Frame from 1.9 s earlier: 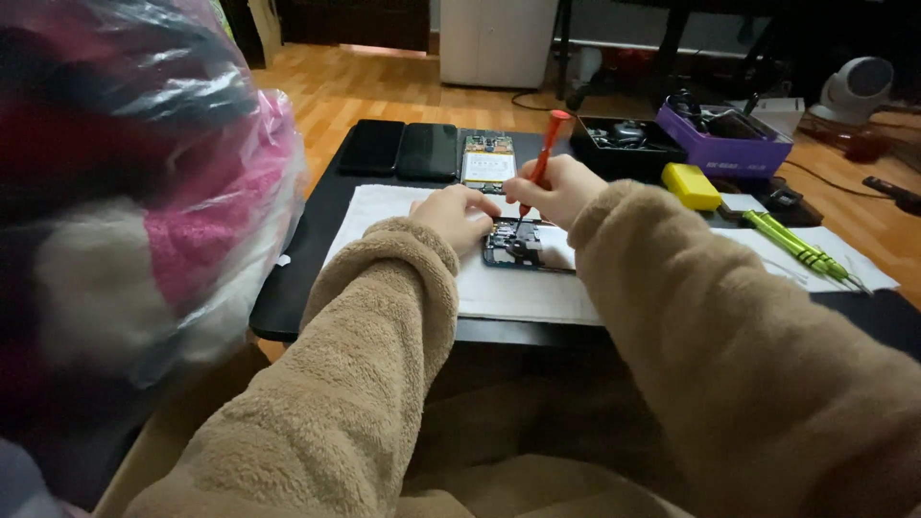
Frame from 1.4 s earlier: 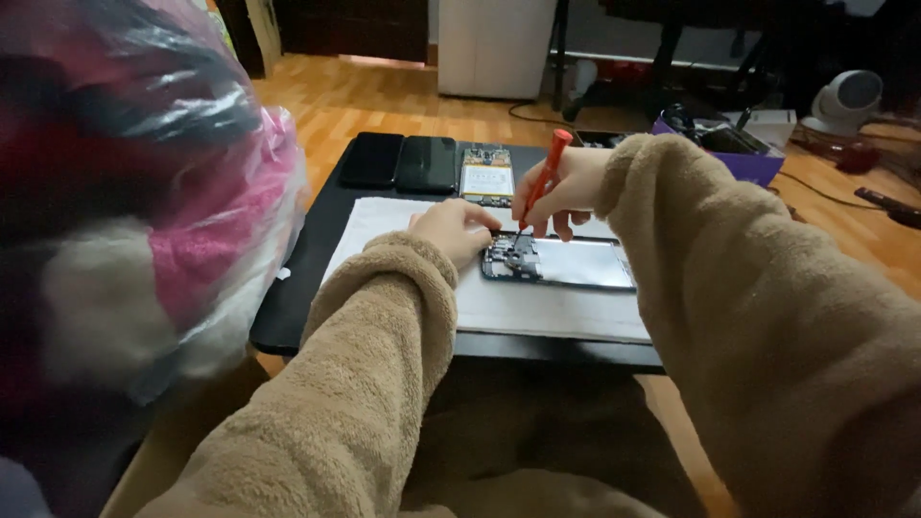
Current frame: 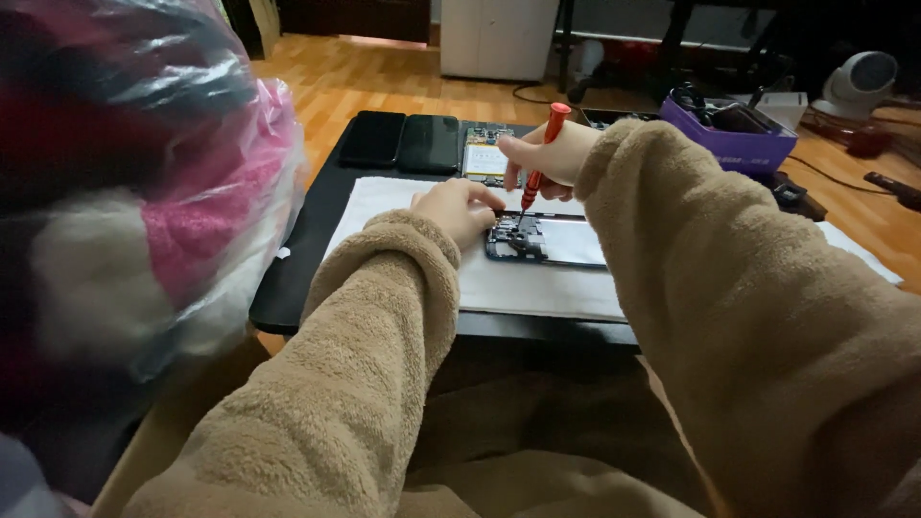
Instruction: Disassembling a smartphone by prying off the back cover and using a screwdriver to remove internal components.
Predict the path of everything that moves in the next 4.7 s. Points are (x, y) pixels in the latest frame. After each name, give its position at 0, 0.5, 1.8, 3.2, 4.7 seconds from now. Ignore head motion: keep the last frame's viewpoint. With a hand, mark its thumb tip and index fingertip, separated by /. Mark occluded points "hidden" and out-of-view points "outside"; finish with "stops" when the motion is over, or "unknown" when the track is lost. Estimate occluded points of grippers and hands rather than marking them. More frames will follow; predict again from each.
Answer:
red precision screwdriver: (541, 160) (544, 157) (552, 162) (561, 166) (540, 212)
right hand: (504, 143)/(515, 186) (521, 182)/(537, 191) (529, 189)/(540, 194) (530, 197)/(534, 199) (523, 227)/(515, 213)

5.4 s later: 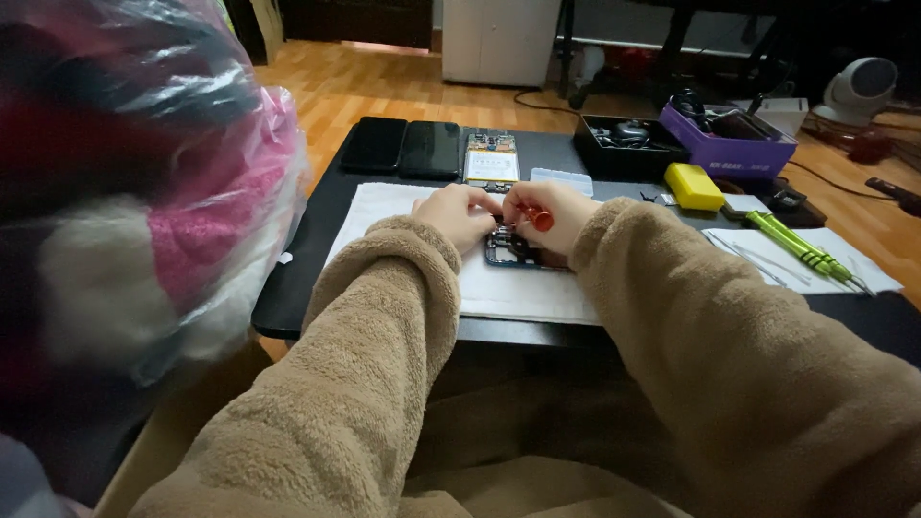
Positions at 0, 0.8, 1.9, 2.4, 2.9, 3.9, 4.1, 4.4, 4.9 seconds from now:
red precision screwdriver: (531, 213) (577, 178) (558, 184) (562, 176) (561, 181) (582, 177) (586, 175) (597, 140) (543, 169)
right hand: (524, 223)/(509, 214) (575, 190)/(565, 176) (568, 198)/(549, 197) (574, 185)/(558, 185) (572, 198)/(548, 200) (589, 196)/(573, 185) (585, 194)/(571, 182) (566, 134)/(564, 136) (544, 145)/(518, 177)

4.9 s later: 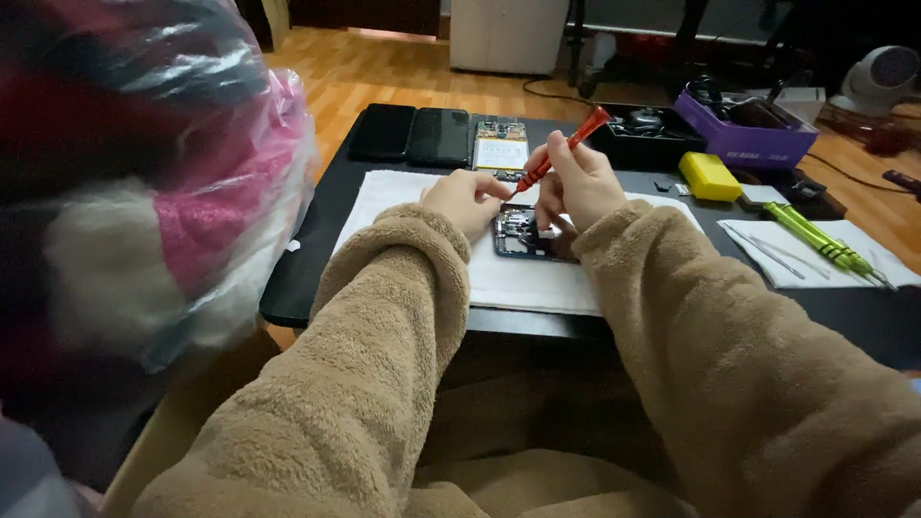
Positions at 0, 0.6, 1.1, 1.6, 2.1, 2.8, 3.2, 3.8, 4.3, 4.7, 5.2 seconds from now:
red precision screwdriver: (554, 155) (555, 159) (556, 158) (554, 157) (518, 153) (532, 156) stops
left hand: (496, 205)/(512, 198) (494, 208)/(515, 203) (496, 207)/(514, 196) (493, 208)/(517, 207) (494, 210)/(515, 214) (493, 210)/(519, 214) (496, 211)/(518, 214) (496, 212)/(521, 215) (491, 209)/(512, 212) (491, 207)/(507, 222) (489, 211)/(504, 227)
right hand: (556, 130)/(528, 163) (539, 151)/(529, 180) (543, 147)/(530, 175) (542, 147)/(527, 175) (491, 168)/(499, 181) (496, 150)/(509, 182) (509, 184)/(526, 191) (499, 138)/(514, 189) (514, 193)/(522, 195) (533, 205)/(516, 207) (499, 153)/(512, 199)

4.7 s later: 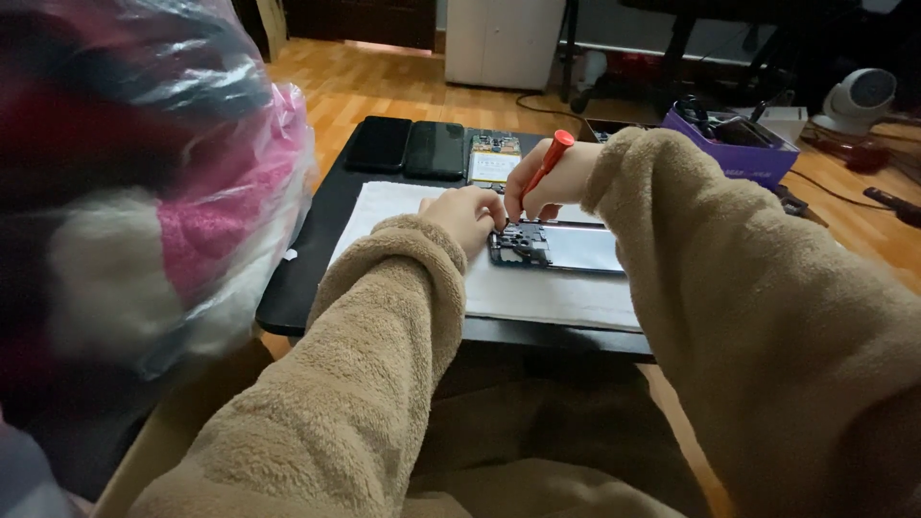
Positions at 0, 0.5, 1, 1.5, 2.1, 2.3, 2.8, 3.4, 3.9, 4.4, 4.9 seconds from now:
right hand: (527, 216)/(510, 219) (495, 165)/(507, 210) (515, 214)/(512, 204) (490, 182)/(509, 217) (511, 200)/(526, 211) (511, 213)/(515, 205) (524, 208)/(503, 208) (499, 189)/(499, 192) (505, 202)/(524, 207) (521, 215)/(511, 207) (528, 212)/(506, 208)

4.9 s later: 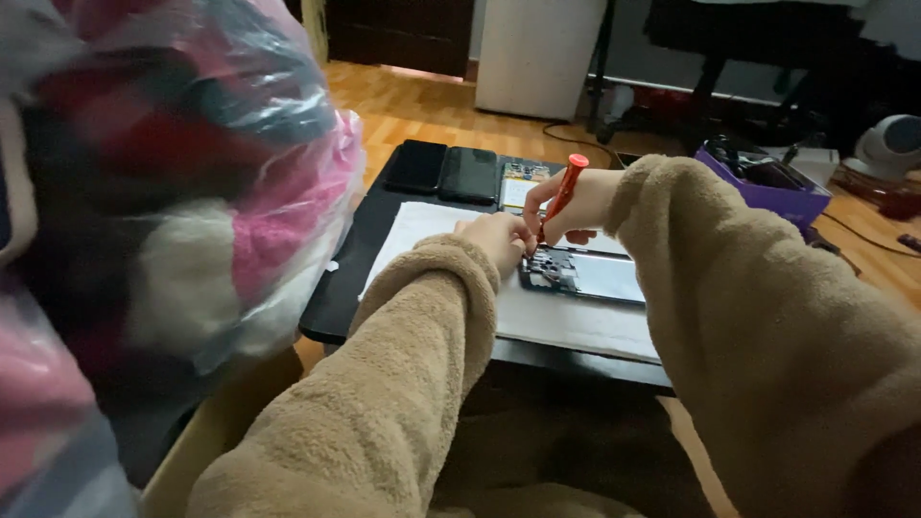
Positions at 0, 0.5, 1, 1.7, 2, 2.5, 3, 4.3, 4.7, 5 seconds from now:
red precision screwdriver: (557, 203) (565, 204) (572, 211) (573, 251) (561, 252) (551, 252) (545, 253) (552, 257) (558, 253) (563, 246)
right hand: (552, 241)/(531, 236) (536, 221)/(534, 236) (534, 239)/(531, 244) (534, 258)/(543, 255) (534, 259)/(545, 252) (535, 257)/(533, 252) (527, 259)/(527, 254) (528, 257)/(531, 251) (535, 254)/(535, 251) (537, 248)/(536, 247)

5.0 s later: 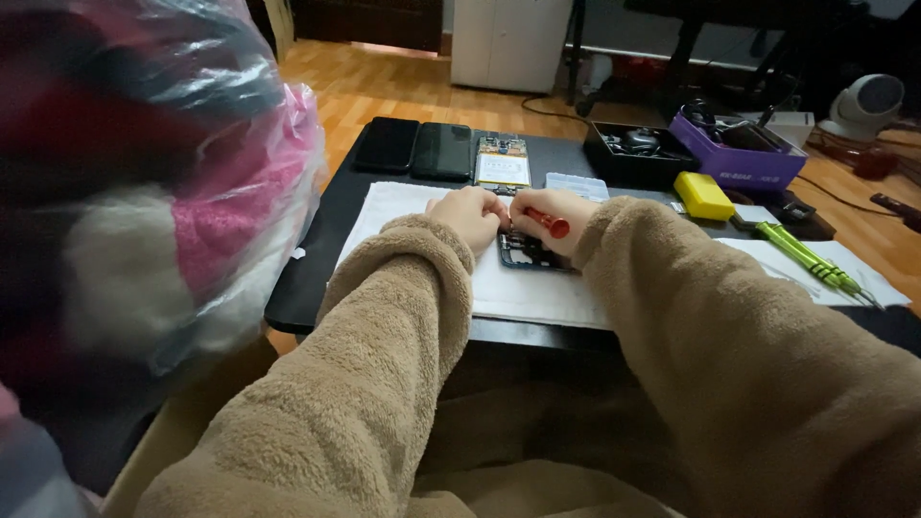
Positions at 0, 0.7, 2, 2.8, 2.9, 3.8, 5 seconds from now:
red precision screwdriver: (544, 220) (557, 212) (532, 229) (529, 233) (529, 229) (592, 203) (585, 194)
right hand: (517, 223)/(516, 222) (523, 223)/(521, 217) (544, 233)/(524, 237) (531, 233)/(517, 231) (531, 237)/(521, 233) (573, 203)/(571, 194) (582, 196)/(580, 194)

